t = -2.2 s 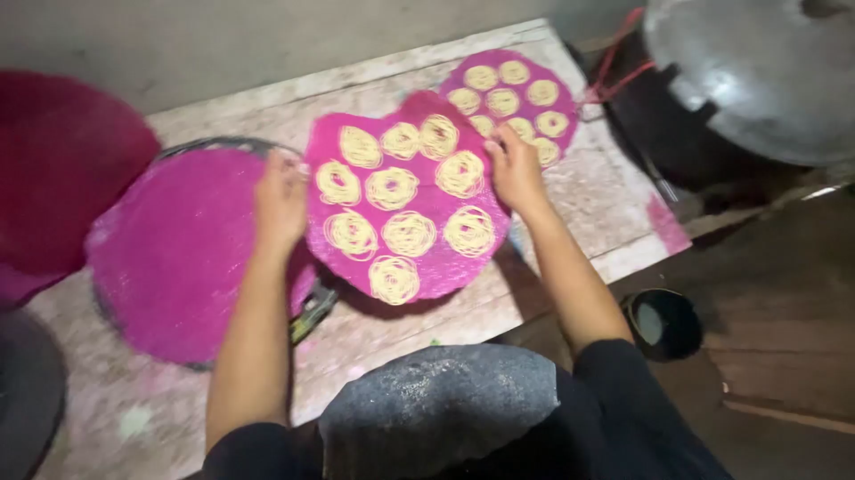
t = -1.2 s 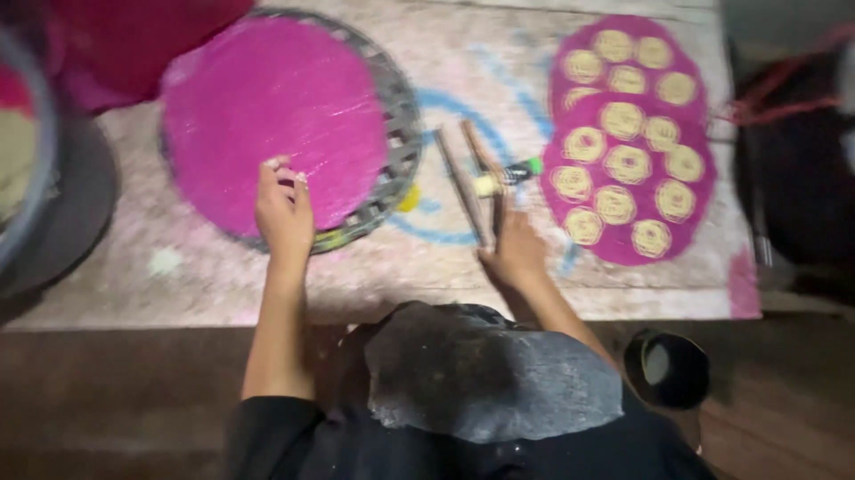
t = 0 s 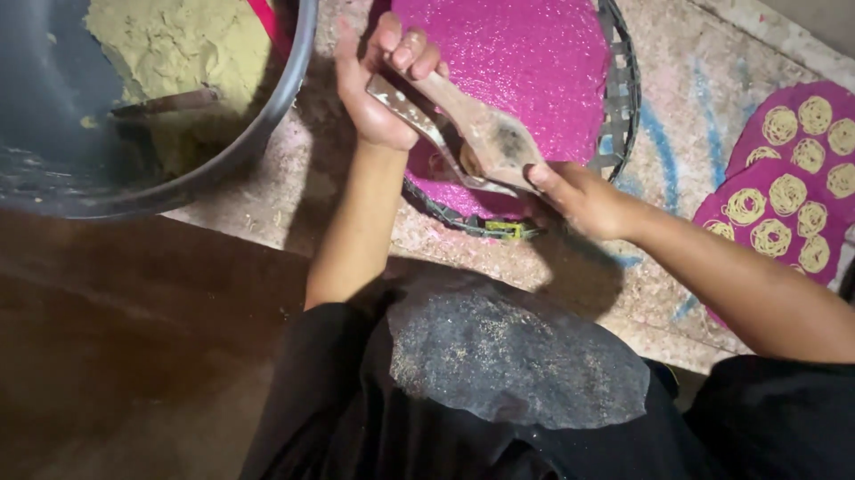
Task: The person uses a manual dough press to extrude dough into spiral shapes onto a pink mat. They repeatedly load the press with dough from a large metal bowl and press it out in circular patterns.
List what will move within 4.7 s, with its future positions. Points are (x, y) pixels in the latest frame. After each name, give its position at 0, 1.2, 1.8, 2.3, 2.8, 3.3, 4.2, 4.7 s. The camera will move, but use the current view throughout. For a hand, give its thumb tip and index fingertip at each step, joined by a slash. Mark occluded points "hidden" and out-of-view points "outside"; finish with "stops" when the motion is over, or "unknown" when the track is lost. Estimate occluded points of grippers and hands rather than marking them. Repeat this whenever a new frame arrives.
wooden dough press: (486, 144) (507, 96) (478, 90) (456, 73) (468, 38) (476, 26) (543, 469) (421, 304)
left hand: (342, 26)/(385, 50) (424, 117)/(438, 90) outside/(372, 8) outside unknown
right hand: (537, 164)/(535, 209) (556, 125)/(539, 140) (535, 108)/(527, 139) (508, 93)/(508, 109) (522, 59)/(520, 82) (524, 52)/(522, 85) outside/(631, 437) (594, 245)/(609, 243)

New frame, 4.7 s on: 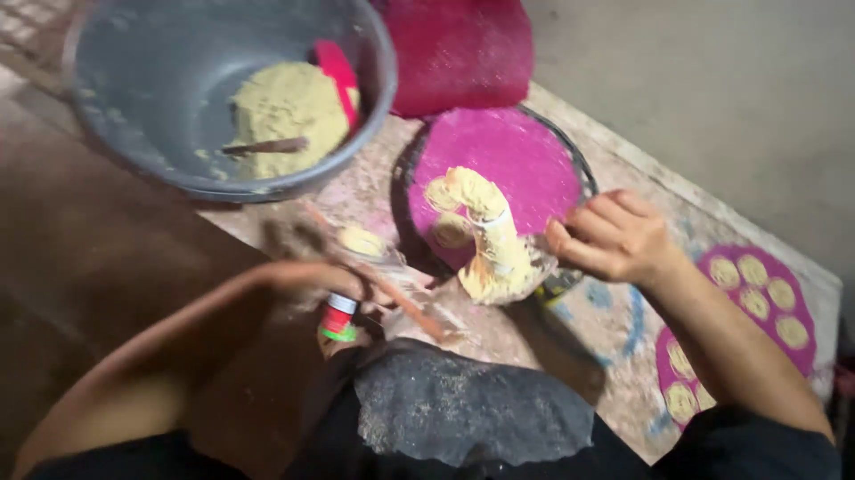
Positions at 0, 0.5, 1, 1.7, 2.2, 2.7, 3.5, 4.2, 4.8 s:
wooden dough press: (421, 273) (200, 127) (149, 95) (116, 104) (109, 97) (172, 137) (145, 71) (204, 96) (48, 22)
dough-smeared knife: (265, 147) (265, 147) (265, 147) (273, 180) (279, 204) (197, 116) (210, 107) (270, 121) (283, 131)
left hand: (358, 291)/(380, 292) (237, 145)/(210, 117) (183, 107)/(129, 49) (159, 103)/(102, 53) (152, 105)/(98, 57) (206, 147)/(189, 107) (169, 86)/(117, 28) (197, 92)/(174, 33) (117, 75)/(104, 60)
right hand: (540, 230)/(548, 225) (312, 126)/(312, 91) (231, 122)/(175, 101) (289, 143)/(287, 136) (302, 209)/(294, 208) (239, 117)/(245, 107) (258, 148)/(226, 105) (298, 129)/(301, 127) (326, 145)/(312, 124)

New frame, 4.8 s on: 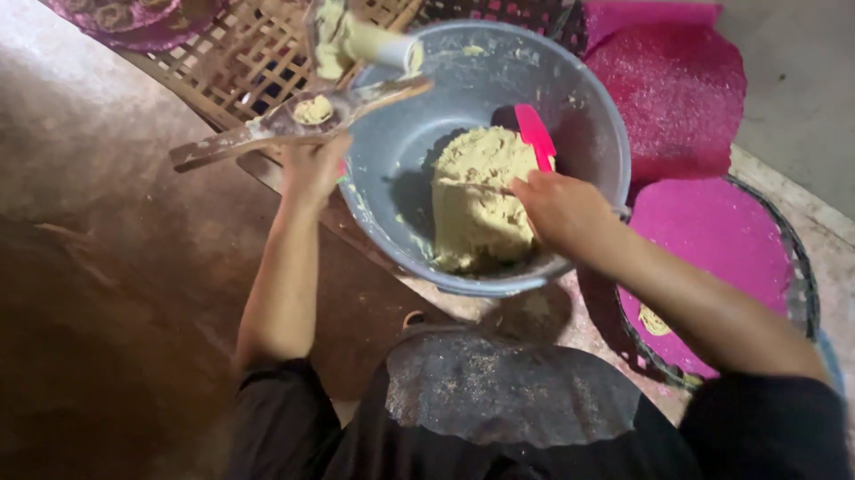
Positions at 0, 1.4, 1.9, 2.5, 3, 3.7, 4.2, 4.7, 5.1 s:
wooden dough press: (318, 100) (685, 269) (699, 254) (646, 224) (633, 206) (637, 205) (670, 198) (638, 182) (639, 161)
dough-smeared knife: (492, 189) (470, 132) stops
round pink mesh mat: (705, 269) (705, 269) (620, 237) (650, 226) stops
round dark woven tray: (719, 280) (719, 280) (643, 241) (661, 231) stops
left hand: (358, 139)/(348, 127) (587, 220)/(603, 188) (533, 239)/(525, 217) (565, 120)/(597, 129) (549, 109)/(579, 124) (548, 128)/(577, 141) (550, 232)/(575, 203) (558, 83)/(580, 105) (550, 73)/(575, 97)
right hand: (534, 204)/(521, 183) (692, 365)/(672, 315) (714, 324)/(681, 294) (697, 258)/(659, 300) (672, 243)/(659, 279) (679, 232)/(655, 242) (723, 234)/(679, 255) (673, 210)/(657, 237) (669, 187)/(669, 224)

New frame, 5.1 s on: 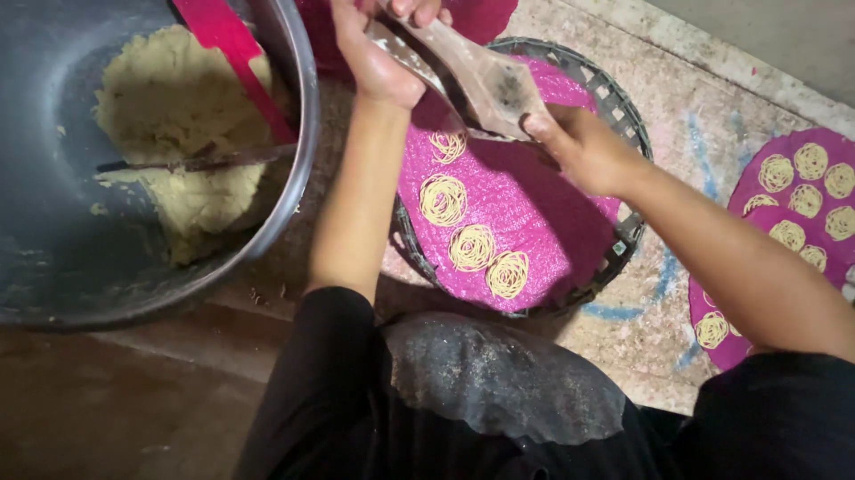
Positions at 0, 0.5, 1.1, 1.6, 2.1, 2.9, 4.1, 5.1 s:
wooden dough press: (492, 93) (505, 77) (540, 53) (536, 81) (540, 50) (563, 25) (458, 464) (65, 289)
dough-smeared knife: (195, 164) (195, 164) (195, 164) (195, 164) (195, 164) (195, 164) (195, 164) (282, 258)
right hand: (531, 120)/(539, 153) (548, 101)/(551, 139) (590, 92)/(563, 120) (579, 103)/(570, 144) (585, 77)/(584, 113) (612, 55)/(602, 96) outside/(550, 478) (329, 261)/(309, 241)

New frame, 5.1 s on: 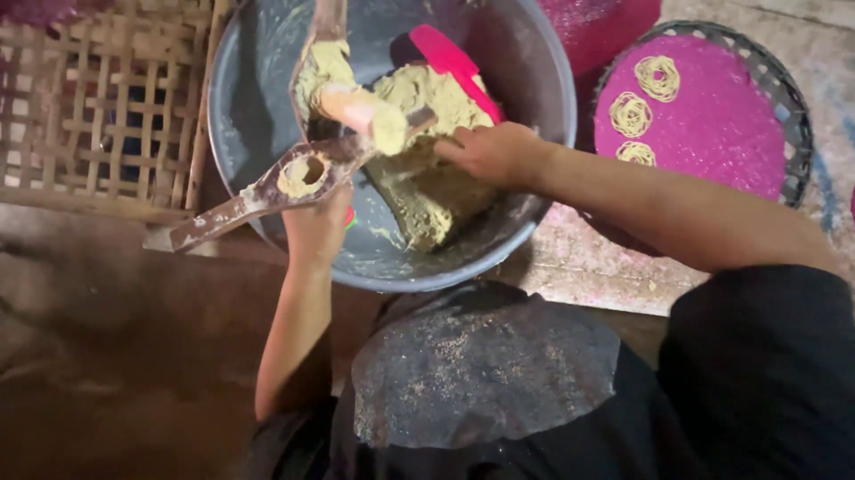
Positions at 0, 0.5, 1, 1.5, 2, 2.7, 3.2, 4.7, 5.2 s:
wooden dough press: (314, 157) (326, 161) (318, 157) (398, 172) (394, 171) (328, 143) (333, 94) (667, 149) (729, 147)
dough-smeared knife: (434, 165) (457, 183) (513, 203) (510, 192) (506, 178) (474, 130) (438, 81) (372, 119) (372, 119)
left hand: (347, 174)/(338, 154) (363, 179)/(339, 144) (355, 167)/(320, 132) (434, 200)/(417, 152) (429, 208)/(411, 151) (359, 160)/(328, 112) (371, 112)/(281, 25) (657, 192)/(668, 159) (596, 60)/(664, 12)
right hand: (473, 159)/(455, 146) (492, 201)/(486, 194) (546, 205)/(518, 205) (501, 178)/(481, 162) (481, 192)/(476, 177) (534, 146)/(513, 111) (471, 137)/(452, 109) (747, 179)/(727, 90) (810, 166)/(730, 214)

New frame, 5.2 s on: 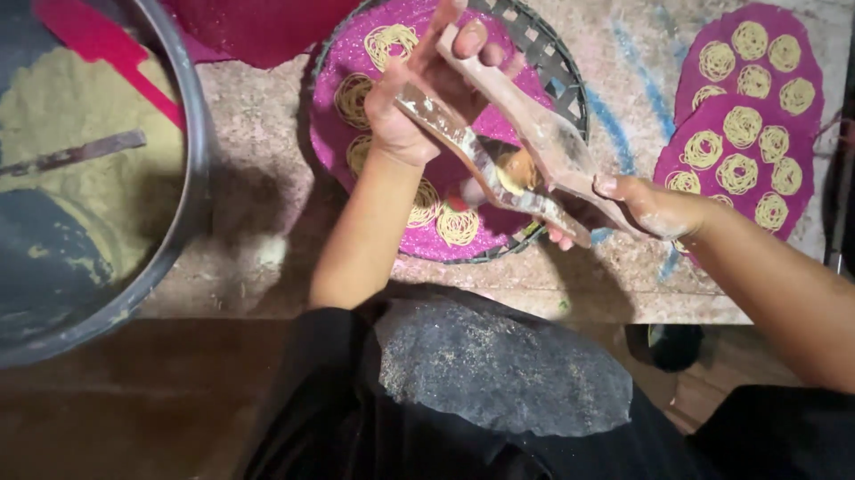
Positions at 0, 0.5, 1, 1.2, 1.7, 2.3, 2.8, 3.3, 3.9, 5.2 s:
wooden dough press: (532, 163) (518, 147) (529, 132) (522, 115) (532, 98) (474, 104) (456, 83) (475, 63) (526, 52) (581, 143)
left hand: (386, 71)/(455, 16) (385, 48)/(421, 48) (394, 23)/(427, 36) (402, 12)/(451, 26) (422, 157)/(436, 125) outside/(348, 8) outside/(331, 4) unknown
right hand: (597, 179)/(546, 211) (568, 171)/(556, 207) (574, 155)/(565, 188) (572, 144)/(551, 166) (582, 135)/(550, 154) (522, 119)/(511, 155) (505, 102)/(511, 137) (522, 88)/(526, 116) (567, 84)/(547, 114) (621, 162)/(625, 199)

